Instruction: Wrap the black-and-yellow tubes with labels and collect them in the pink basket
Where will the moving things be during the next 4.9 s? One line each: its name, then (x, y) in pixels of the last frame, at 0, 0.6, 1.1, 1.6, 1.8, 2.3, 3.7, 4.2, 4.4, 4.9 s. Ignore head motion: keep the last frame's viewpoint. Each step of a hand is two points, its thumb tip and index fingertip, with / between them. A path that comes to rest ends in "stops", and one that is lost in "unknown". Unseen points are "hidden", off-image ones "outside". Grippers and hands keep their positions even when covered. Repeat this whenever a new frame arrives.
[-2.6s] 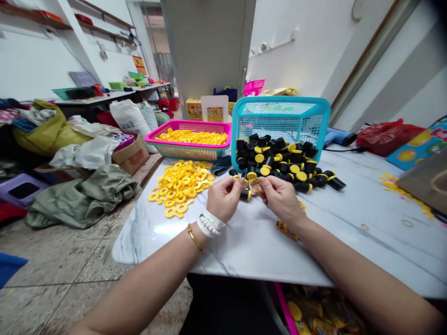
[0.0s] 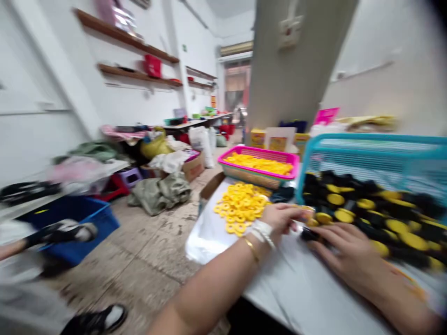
printed yellow label sleeve: (309, 215) (313, 218) (313, 220) (312, 218) (311, 218) (315, 222) (321, 234) (326, 235) (328, 242) (331, 245)
black tube with yellow cap: (309, 234) (343, 223) (334, 226) (345, 225) (342, 222) (334, 230) (328, 237) (328, 237) (330, 245) (334, 249)
left hand: (314, 211)/(312, 214) (312, 212)/(308, 213) (315, 215)/(311, 218) (305, 212)/(308, 214) (306, 212)/(309, 213) (313, 214)/(313, 220) (337, 234)/(330, 232) (339, 225)/(330, 242) (337, 223)/(338, 243) (337, 226)/(335, 244)
right hand: (314, 244)/(311, 231) (336, 230)/(331, 213) (334, 232)/(332, 220) (342, 231)/(341, 218) (342, 228)/(340, 212) (333, 237)/(336, 225) (335, 244)/(333, 229) (338, 247)/(333, 227) (345, 244)/(341, 237) (345, 250)/(344, 242)

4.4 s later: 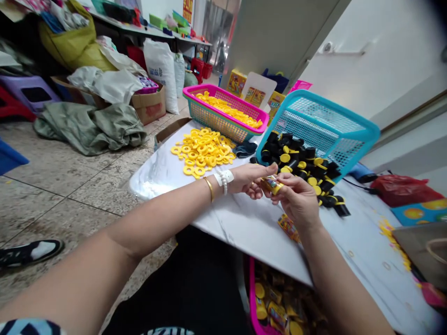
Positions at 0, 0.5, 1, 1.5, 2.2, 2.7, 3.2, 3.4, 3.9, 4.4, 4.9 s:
printed yellow label sleeve: (269, 185) (270, 187) (305, 278) hidden hidden hidden hidden hidden hidden hidden hidden
black tube with yellow cap: (272, 186) (272, 189) (309, 282) hidden hidden hidden hidden hidden hidden hidden hidden
printed yellow label sleeve: hidden hidden hidden hidden hidden (267, 204) (268, 207) (269, 207) (268, 206) (274, 197) (280, 183)
left hand: (284, 169)/(275, 187) (281, 173)/(273, 187) (281, 182)/(268, 188) (264, 178)/(258, 183) (277, 184)/(267, 192) (269, 182)/(263, 185) (266, 203)/(264, 199) (262, 183)/(257, 182) (266, 186)/(255, 187) (275, 193)/(262, 192) (278, 168)/(267, 180)
right hand: (280, 187)/(278, 183) (279, 191)/(280, 185) (314, 298)/(318, 293) (321, 291)/(311, 275) (290, 206)/(289, 206) (273, 178)/(270, 177) (283, 182)/(279, 184) (266, 205)/(263, 198) (266, 206)/(265, 205) (271, 192)/(271, 194) (285, 179)/(277, 189)

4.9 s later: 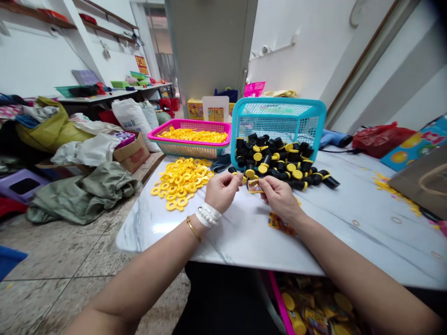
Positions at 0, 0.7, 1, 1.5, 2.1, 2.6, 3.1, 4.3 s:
printed yellow label sleeve: (255, 186) (253, 186) (253, 185) (241, 182) stops
black tube with yellow cap: (253, 186) (253, 186) (253, 186) (253, 186) (252, 188) (256, 176) (252, 183) (245, 183)
left hand: (245, 175)/(243, 187) (248, 181)/(247, 186) (249, 180)/(248, 187) (245, 179)/(242, 184) (239, 180)/(239, 182) (237, 179)/(239, 180) (237, 178)/(239, 179) (255, 188)/(249, 185)
right hand: (259, 180)/(259, 191) (259, 180)/(260, 191) (260, 181)/(261, 193) (261, 179)/(260, 185) (256, 193)/(252, 186) (256, 185)/(257, 176) (253, 189)/(253, 180) (250, 193)/(252, 177)

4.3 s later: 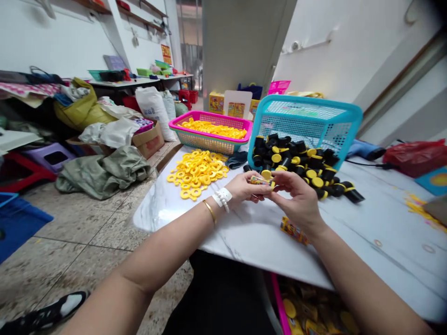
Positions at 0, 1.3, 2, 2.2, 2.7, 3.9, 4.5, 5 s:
printed yellow label sleeve: (259, 181) (259, 184) (262, 195) (262, 195) (267, 191) (267, 188) (270, 193) hidden
black tube with yellow cap: (265, 182) (263, 185) (265, 196) (265, 196) (270, 193) (268, 187) (273, 194) (323, 325)
left hand: (277, 189)/(268, 186) (271, 186)/(264, 190) (272, 183)/(267, 197) (270, 181)/(267, 196) (273, 179)/(270, 194) (270, 179)/(268, 188) (274, 182)/(274, 194) (265, 175)/(260, 183)
right hand: (269, 193)/(273, 177) (269, 195)/(271, 186) (269, 197)/(272, 195) (271, 194)/(273, 195) (276, 192)/(276, 189) (269, 195)/(271, 184) (270, 195)/(265, 183) outside/(312, 320)

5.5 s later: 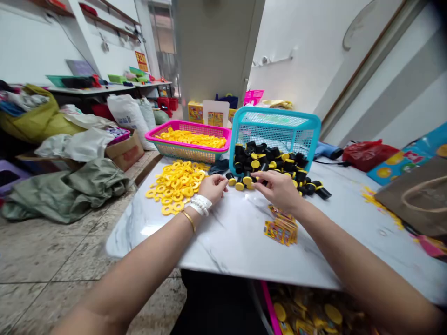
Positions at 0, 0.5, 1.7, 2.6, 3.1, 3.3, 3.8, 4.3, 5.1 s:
printed yellow label sleeve: hidden hidden (246, 189) (252, 210) (256, 191) (254, 191) (247, 189) stops
black tube with yellow cap: hidden (259, 192) (251, 201) stops
left hand: (230, 180)/(229, 184) (242, 191)/(240, 196) (247, 190)/(243, 195) (245, 187)/(241, 200) (246, 181)/(245, 196) (245, 180)/(245, 195) (242, 178)/(234, 182) (244, 180)/(239, 190) (250, 188)/(244, 191)
right hand: (253, 185)/(251, 177) (254, 194)/(256, 186) (248, 191)/(248, 176) (251, 200)/(263, 209) (259, 185)/(266, 200) (258, 184)/(262, 198) (254, 187)/(255, 198) (256, 186)/(258, 198) (252, 188)/(249, 195)

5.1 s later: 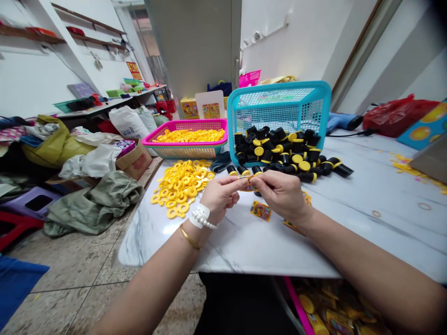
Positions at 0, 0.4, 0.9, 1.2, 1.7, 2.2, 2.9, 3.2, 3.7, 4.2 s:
printed yellow label sleeve: (250, 183) (243, 181) (239, 175) (240, 178) (237, 183) (241, 183) (239, 184) (238, 185) (244, 191) (247, 188)
black tube with yellow cap: (258, 193) (260, 188) (253, 171) (252, 177) (246, 182) (244, 183) (243, 184) (243, 188) (246, 192) (249, 190)
left hand: (251, 179)/(247, 183) (240, 177)/(239, 179) (235, 175)/(235, 175) (237, 174)/(237, 177) (245, 181)/(242, 180) (240, 176)/(244, 178) (249, 186)/(249, 179) (249, 186)/(247, 185) (242, 176)/(248, 191) (242, 172)/(252, 195)
right hand: (255, 178)/(253, 187) (261, 191)/(254, 182) (252, 176)/(256, 168) (248, 185)/(253, 175) (249, 189)/(246, 174) (252, 188)/(248, 181) (247, 188)/(249, 182) (248, 188)/(249, 181) (252, 191)/(250, 183) (245, 197)/(243, 184)

